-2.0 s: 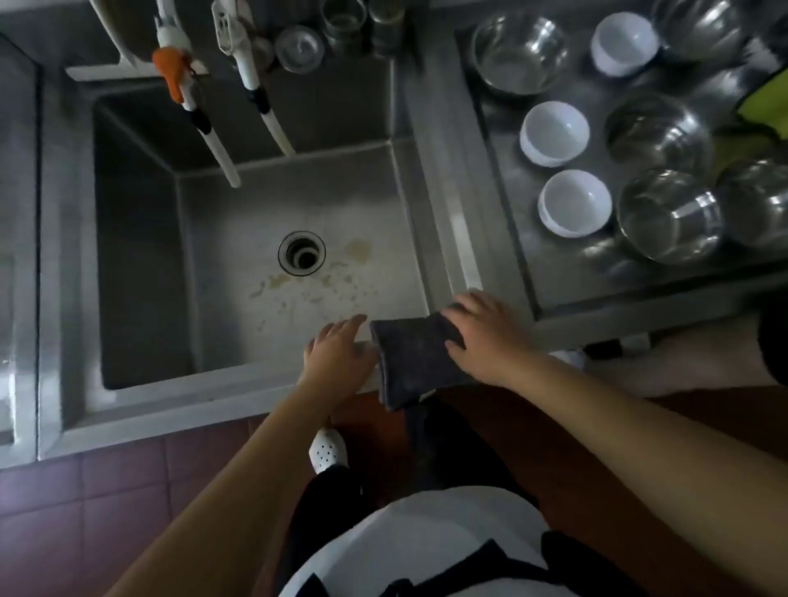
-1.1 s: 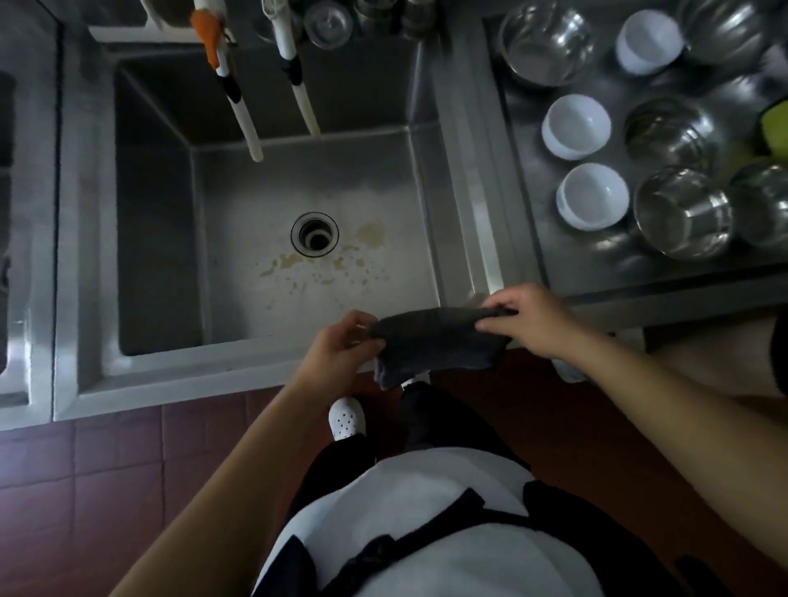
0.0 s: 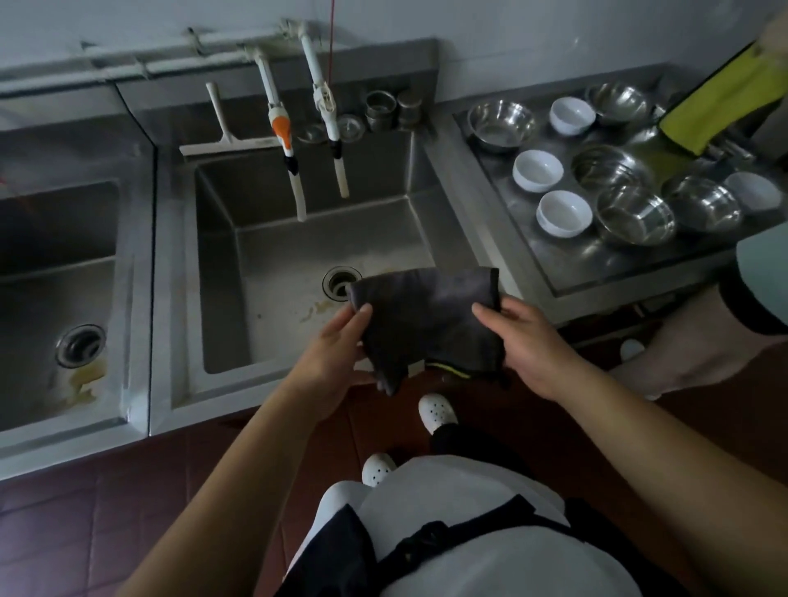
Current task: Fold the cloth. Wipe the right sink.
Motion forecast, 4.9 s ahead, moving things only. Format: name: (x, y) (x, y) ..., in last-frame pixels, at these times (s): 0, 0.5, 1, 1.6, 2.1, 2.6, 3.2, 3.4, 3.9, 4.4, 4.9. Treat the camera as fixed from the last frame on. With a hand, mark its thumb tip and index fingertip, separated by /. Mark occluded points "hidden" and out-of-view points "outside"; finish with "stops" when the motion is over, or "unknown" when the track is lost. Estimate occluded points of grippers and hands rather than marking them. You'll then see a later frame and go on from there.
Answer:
dark gray cloth with yellow underside: (426, 321) (445, 240) (473, 215) (427, 271) (307, 283) (240, 225) (257, 224) (261, 243) (284, 354) (267, 288) (294, 349)
left hand: (366, 306)/(382, 297) (437, 204)/(454, 209) (440, 202)/(434, 175) (408, 282)/(404, 263) (247, 268)/(221, 237) (186, 261)/(166, 241) (188, 268)/(167, 248) (187, 266)/(167, 246) (186, 267)/(168, 247) (186, 267)/(167, 246) (192, 295)/(175, 278)
right hand: (471, 306)/(461, 299) (427, 233)/(417, 206) (480, 176)/(454, 181) (438, 278)/(418, 266) (311, 286)/(310, 281) (258, 232)/(245, 222) (240, 248)/(241, 233) (245, 264)/(244, 247) (298, 372)/(276, 371) (252, 312)/(250, 293) (308, 371)/(281, 372)

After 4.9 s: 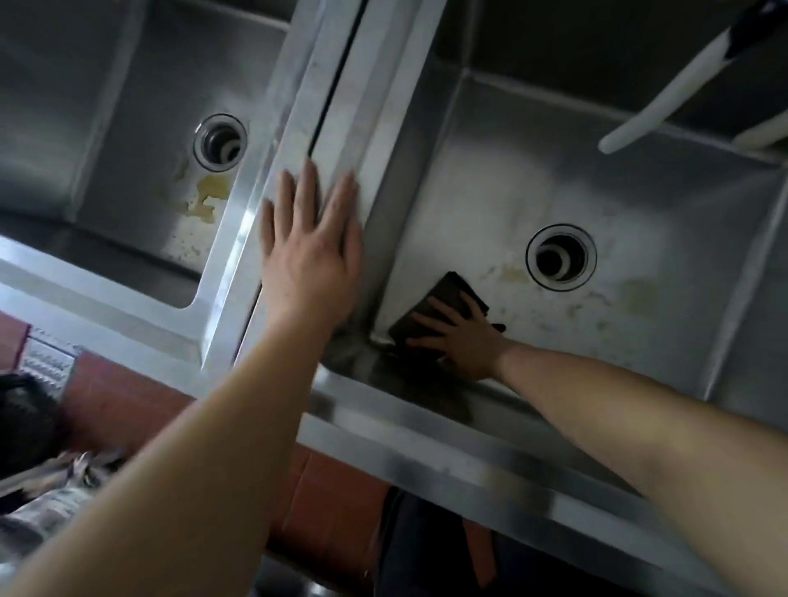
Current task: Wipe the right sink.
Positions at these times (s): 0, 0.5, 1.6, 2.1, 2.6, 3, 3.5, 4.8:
dark gray cloth with yellow underside: (440, 318) (442, 331) (400, 202) (380, 234) (473, 257) (500, 195) (470, 341) (450, 269)
left hand: (354, 218)/(343, 167) (359, 300)/(332, 241) (354, 314)/(330, 238) (357, 319)/(332, 238) (354, 315)/(332, 238) (368, 302)/(335, 238) stops
right hand: (439, 360)/(408, 337) (452, 340)/(431, 306) (414, 204)/(420, 182) (388, 261)/(386, 234) (476, 259)/(467, 241) (483, 226)/(472, 211) (488, 368)/(472, 368) (446, 314)/(425, 289)

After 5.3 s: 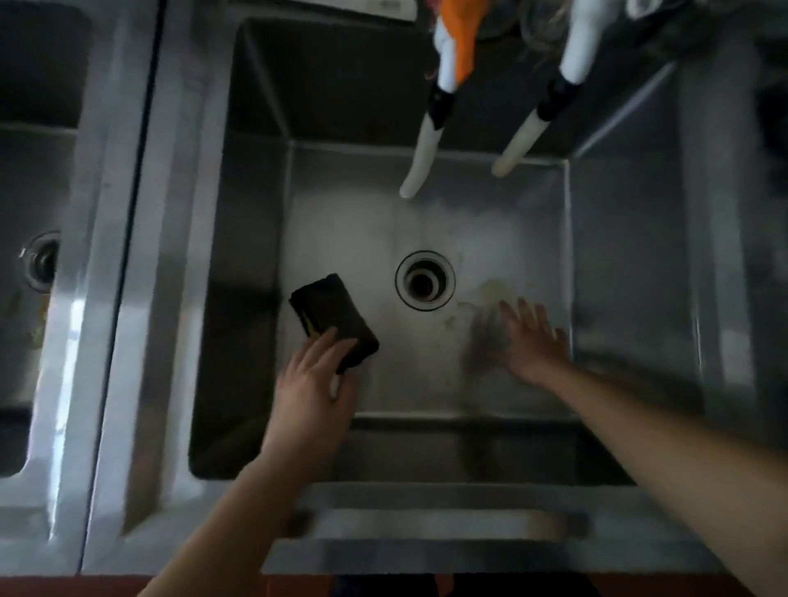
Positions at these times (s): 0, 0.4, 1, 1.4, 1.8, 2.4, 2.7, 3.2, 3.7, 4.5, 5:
dark gray cloth with yellow underside: (334, 320) (326, 297) (473, 224) (442, 180) (529, 266) (525, 251) (527, 184) (520, 271) (486, 351) (464, 354) (439, 318)
left hand: (348, 365)/(348, 330) (361, 304)/(335, 283) (482, 262)/(487, 234) (457, 211)/(452, 182) (531, 312)/(546, 288) (547, 262)/(536, 228) (552, 199)/(547, 169) (538, 295)/(544, 266) (482, 382)/(496, 363) (379, 318)/(378, 286) (337, 355)/(322, 311)
right hand: (482, 352)/(501, 301) (505, 349)/(540, 299) (507, 349)/(539, 299) (566, 262)/(562, 222) (644, 241)/(641, 189) (641, 240)/(645, 190) (641, 240)/(647, 194) (653, 238)/(645, 199) (617, 279)/(615, 228) (470, 394)/(452, 346) (412, 345)/(423, 303)

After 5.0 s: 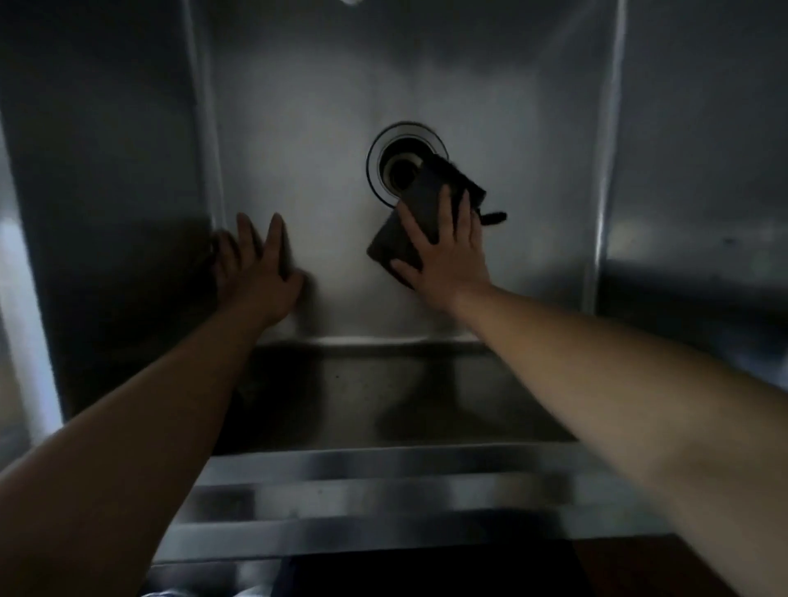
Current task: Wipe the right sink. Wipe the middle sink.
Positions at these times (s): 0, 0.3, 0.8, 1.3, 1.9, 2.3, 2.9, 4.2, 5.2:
dark gray cloth with yellow underside: (427, 219) (570, 222) (563, 279) (453, 236) (445, 226) (454, 236) (598, 219) outside (664, 482)
left hand: (300, 274)/(274, 218) (300, 276)/(275, 219) (300, 273)/(275, 219) (299, 260)/(274, 215) (429, 243)/(394, 207) (462, 224)/(426, 213) (599, 214)/(595, 208) outside (672, 541)/(730, 478)
right hand: (392, 256)/(406, 200) (541, 271)/(538, 209) (560, 329)/(517, 294) (402, 252)/(443, 208) (522, 329)/(526, 288) outside (755, 313)/outside (760, 312)/outside (745, 588)/(762, 492)

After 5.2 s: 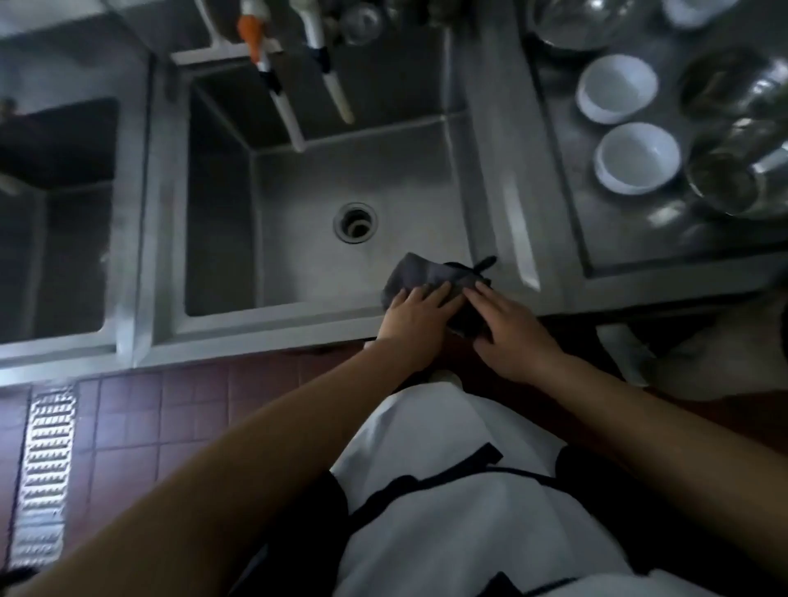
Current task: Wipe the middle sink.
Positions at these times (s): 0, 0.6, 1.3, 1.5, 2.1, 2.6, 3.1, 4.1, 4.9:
dark gray cloth with yellow underside: (433, 291) (307, 314) (152, 314) (141, 314) (161, 200) (153, 148) (137, 283) outside (47, 283)
left hand: (452, 326)/(467, 286) (300, 350)/(313, 304) (101, 393)/(72, 348) (78, 387)/(77, 348) (59, 343)/(44, 319) (46, 333)/(35, 310) (20, 340)/(25, 311) outside (31, 281)/(42, 266)
right hand: (477, 331)/(471, 283) (362, 366)/(338, 313) (176, 374)/(163, 333) (144, 348)/(155, 321) (135, 217)/(159, 185) (122, 185)/(141, 142) (110, 310)/(133, 269) outside (87, 212)/(107, 183)

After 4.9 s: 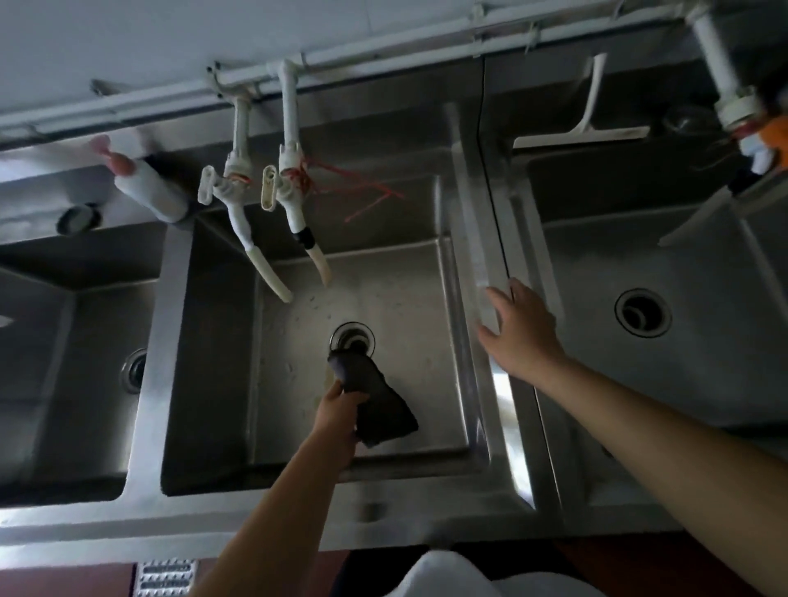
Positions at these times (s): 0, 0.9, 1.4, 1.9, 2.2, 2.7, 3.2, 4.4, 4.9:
dark gray cloth with yellow underside: (373, 398) (352, 302) (396, 305) (398, 259) (418, 255) (420, 285) (430, 373) (434, 382) (423, 411)
left hand: (365, 397)/(356, 374) (381, 303)/(358, 291) (408, 322)/(408, 302) (422, 263)/(408, 252) (437, 270)/(433, 248) (447, 303)/(440, 279) (446, 405)/(448, 374) (436, 423)/(450, 399) (422, 422)/(426, 425)
right hand: (476, 325)/(486, 288) (454, 267)/(462, 226) (456, 268)/(462, 226) (457, 271)/(461, 226) (457, 271)/(463, 228) (453, 269)/(461, 227) (452, 339)/(457, 310) (438, 429)/(452, 392) (437, 429)/(453, 393)

